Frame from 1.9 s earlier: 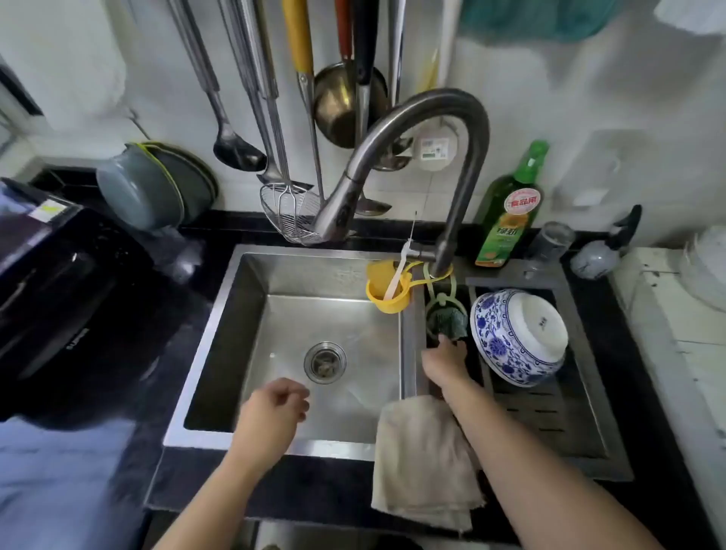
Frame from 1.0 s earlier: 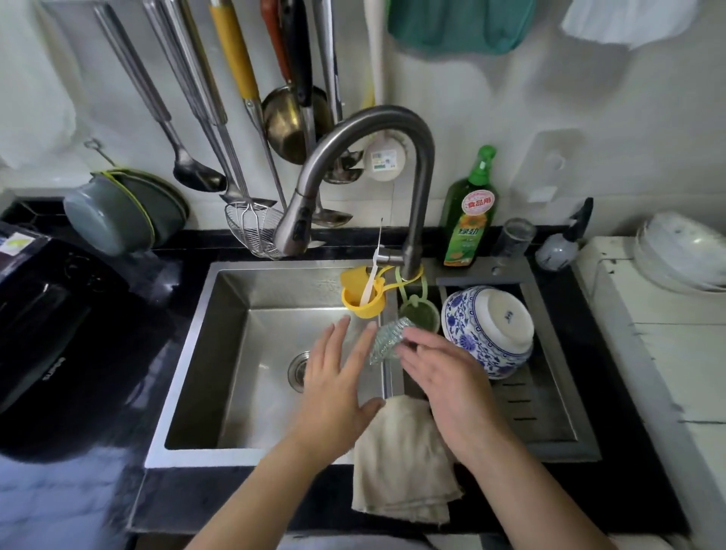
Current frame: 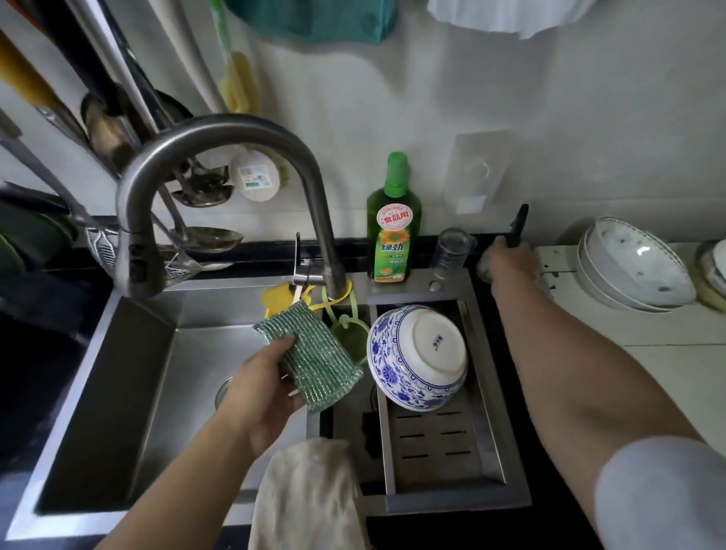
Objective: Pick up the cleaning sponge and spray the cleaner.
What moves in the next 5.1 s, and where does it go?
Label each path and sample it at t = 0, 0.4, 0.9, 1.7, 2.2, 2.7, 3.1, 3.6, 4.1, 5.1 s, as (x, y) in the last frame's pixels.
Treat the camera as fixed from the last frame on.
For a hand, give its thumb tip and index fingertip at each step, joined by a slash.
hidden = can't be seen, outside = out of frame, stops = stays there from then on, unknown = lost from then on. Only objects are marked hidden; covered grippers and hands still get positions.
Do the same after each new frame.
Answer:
green striped sponge: (311, 355) (250, 390) (79, 448) (49, 432) (51, 414) (86, 437) (74, 410) (69, 420) (65, 431) (70, 474)
white spray bottle with black trigger: (503, 252) (441, 306) (166, 504) (116, 538) (134, 549) (173, 528) (190, 522) outside (122, 540) (176, 532)
left hand: (294, 339)/(312, 338) (228, 381)/(249, 373) (46, 450)/(73, 428) outside/(52, 410) outside/(37, 387) (58, 426)/(79, 398) (73, 407)/(66, 416) (34, 413)/(92, 399) (20, 425)/(84, 409) (44, 500)/(97, 446)
right hand: (501, 233)/(513, 244) (451, 263)/(459, 260) (126, 464)/(116, 440) (56, 478)/(69, 487) (79, 480)/(89, 491) (131, 463)/(128, 467) (144, 459)/(149, 465) (34, 497)/(49, 492) (53, 487)/(65, 489) (124, 496)/(129, 472)

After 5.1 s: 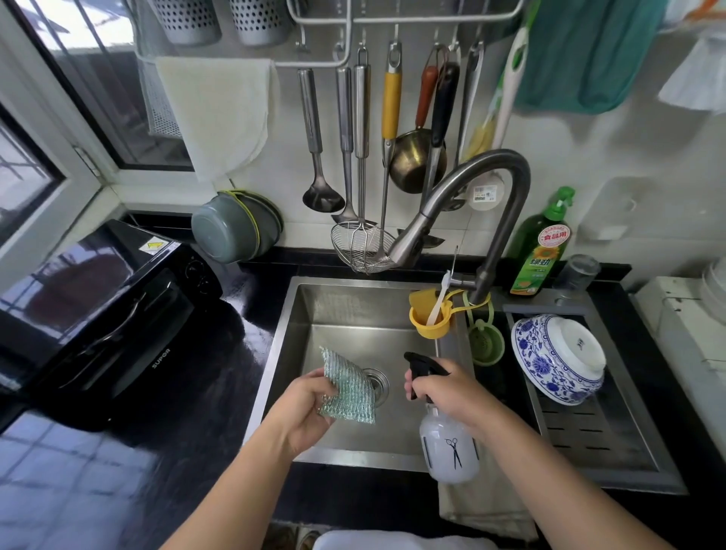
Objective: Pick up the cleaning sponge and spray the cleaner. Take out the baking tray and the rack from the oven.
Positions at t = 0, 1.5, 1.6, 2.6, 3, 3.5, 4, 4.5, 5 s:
green striped sponge: (347, 388) (358, 355) (355, 370) (367, 348) (288, 417) outside outside (163, 446) (303, 355)
white spray bottle with black trigger: (445, 432) (459, 446) (465, 443) (449, 447) (431, 425) outside outside outside outside
left hand: (340, 400)/(353, 375) (340, 363)/(337, 328) (334, 362)/(344, 343) (350, 346)/(368, 341) (293, 439)/(288, 403) outside outside (157, 476)/(167, 432) (148, 335)/(129, 303)
right hand: (418, 395)/(405, 385) (425, 393)/(423, 387) (433, 390)/(431, 388) (409, 400)/(405, 399) (409, 384)/(413, 385) outside/(14, 520) outside (169, 427)/(151, 444) (306, 345)/(298, 349)

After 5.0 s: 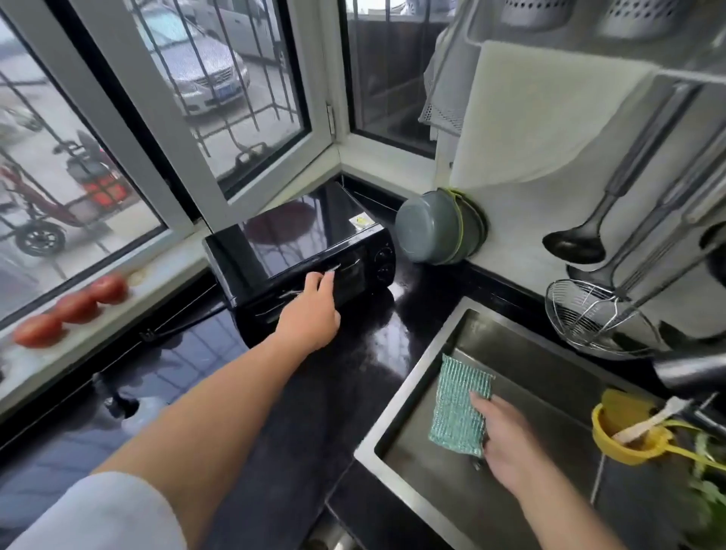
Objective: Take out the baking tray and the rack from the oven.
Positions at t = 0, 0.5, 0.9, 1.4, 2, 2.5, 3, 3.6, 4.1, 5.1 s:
green striped sponge: (461, 406) (467, 417) (452, 444) (442, 451) (425, 458) (422, 455) (427, 450) (403, 472) (345, 472) (382, 458)
black toaster oven: (301, 261) (304, 278) (308, 296) (308, 300) (298, 295) stops
metal baking tray: hidden (306, 313) (306, 313) (306, 313) (306, 313) (306, 313) (305, 316) (297, 416) outside (167, 536)
left hand: (331, 308)/(327, 271) (337, 372)/(317, 326) (330, 481)/(319, 416) (307, 483)/(322, 417) (270, 451)/(284, 417) (284, 390)/(294, 388) (288, 320)/(291, 315) (278, 479)/(277, 459) outside (263, 380)/(276, 379)
right hand: (469, 397)/(457, 395) (477, 406)/(463, 404) (461, 433)/(448, 432) (450, 441)/(438, 437) (434, 446)/(421, 447) (431, 443)/(418, 444) (436, 438)/(423, 437) (410, 456)/(396, 454) (349, 457)/(337, 457) (392, 443)/(376, 445)

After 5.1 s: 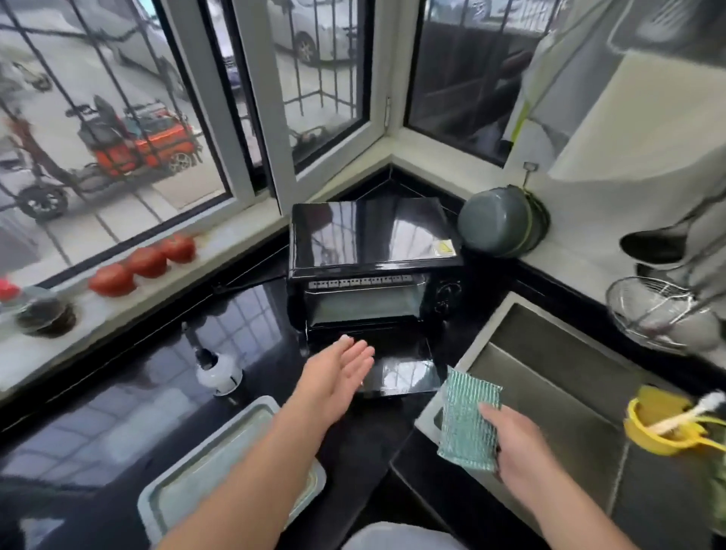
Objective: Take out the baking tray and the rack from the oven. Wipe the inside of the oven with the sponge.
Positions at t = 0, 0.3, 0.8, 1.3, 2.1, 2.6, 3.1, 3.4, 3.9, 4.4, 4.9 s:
green striped sponge: (470, 420) (489, 432) (494, 439) (411, 472) (361, 534) (377, 520) (428, 420) (469, 410) (515, 400) (516, 416) (445, 440)
black toaster oven: (374, 268) (374, 268) (374, 268) (374, 268) (374, 268) (374, 268) (374, 268) (374, 268) (376, 266) (398, 293) (405, 297)
wire oven rack: (363, 286) (365, 285) (373, 337) (248, 487) (225, 505) (252, 489) stops
left hand: (351, 342)/(357, 344) (344, 288)/(348, 282) (353, 372)/(356, 367) outside outside outside (412, 440)/(424, 436) (377, 376)/(351, 345) (317, 277)/(341, 238) (359, 324)/(369, 276) (424, 440)/(441, 438)
right hand: (480, 407)/(463, 408) (499, 421)/(481, 420) (504, 429)/(486, 427) (414, 456)/(403, 460) (366, 519)/(355, 520) (381, 502)/(370, 504) (443, 406)/(427, 407) (481, 406)/(465, 398) (525, 392)/(512, 386) (526, 408)/(514, 401) (477, 442)/(460, 429)

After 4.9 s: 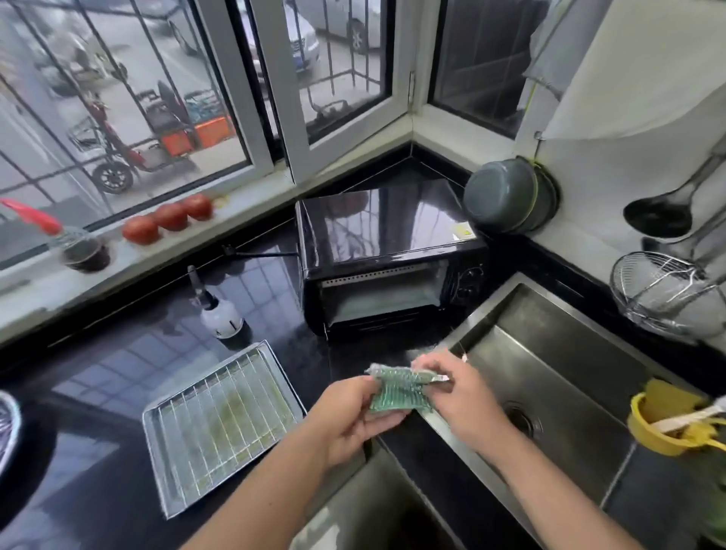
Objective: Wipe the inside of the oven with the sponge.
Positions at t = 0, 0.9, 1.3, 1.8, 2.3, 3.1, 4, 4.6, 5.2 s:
green striped sponge: (402, 388) (371, 315) (368, 313) (396, 307) (340, 295) (338, 299) (342, 304) (350, 290) (390, 288)
left hand: (382, 386)/(401, 388) (355, 344)/(352, 346) (342, 360)/(336, 357) (339, 361)/(342, 367) (337, 363)/(340, 363) stops
right hand: (434, 394)/(414, 376) (389, 301)/(391, 278) (364, 337)/(365, 309) (406, 307)/(397, 312) (342, 320)/(334, 299) (337, 325)/(334, 315) (346, 337)/(348, 328) (334, 306)/(346, 300) (390, 308)/(390, 304)

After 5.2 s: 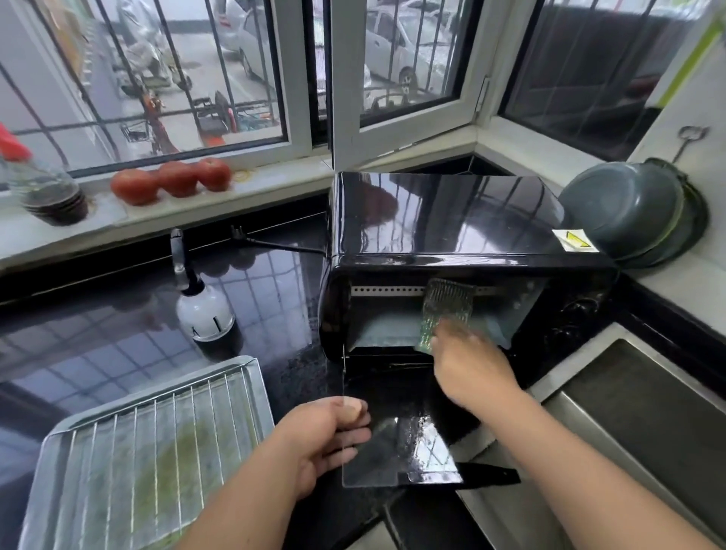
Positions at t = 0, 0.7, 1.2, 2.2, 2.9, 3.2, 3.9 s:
green striped sponge: (446, 312) (473, 305) (476, 304) (484, 319) (479, 308) (476, 299) (439, 304)
right hand: (444, 340)/(441, 335) (483, 338)/(473, 329) (473, 332)/(466, 321) (480, 365)/(473, 337) (472, 359)/(473, 328) (474, 333)/(465, 323) (431, 343)/(426, 327)

